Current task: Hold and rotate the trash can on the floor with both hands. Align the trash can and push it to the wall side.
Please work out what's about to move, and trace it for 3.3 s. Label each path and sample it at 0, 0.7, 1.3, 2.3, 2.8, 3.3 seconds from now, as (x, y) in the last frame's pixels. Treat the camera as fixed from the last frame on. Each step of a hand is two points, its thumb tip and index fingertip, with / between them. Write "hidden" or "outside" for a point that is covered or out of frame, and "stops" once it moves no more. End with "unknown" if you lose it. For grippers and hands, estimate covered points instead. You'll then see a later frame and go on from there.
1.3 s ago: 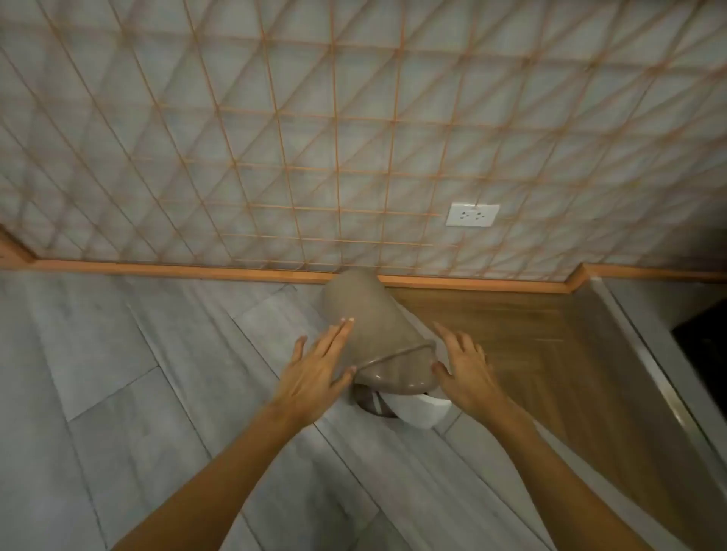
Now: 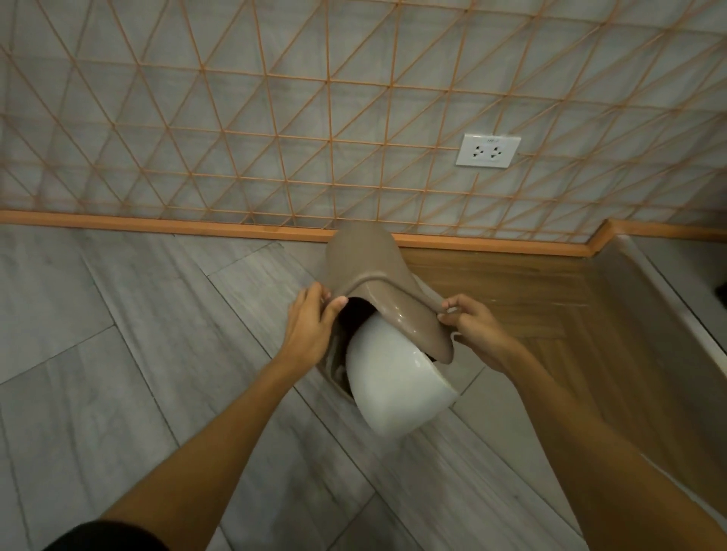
brown trash can with white swing lid: (381, 318) (388, 297) (381, 315) (387, 268) (384, 234) (381, 221)
left hand: (342, 296)/(330, 307) (298, 263)/(307, 281) (310, 246)/(323, 256) (376, 269)/(350, 212) (379, 225)/(344, 181) (364, 212)/(339, 178)
right hand: (441, 318)/(439, 314) (469, 293)/(453, 293) (459, 306)/(456, 310) (412, 277)/(460, 208) (407, 236)/(447, 176) (405, 220)/(447, 165)

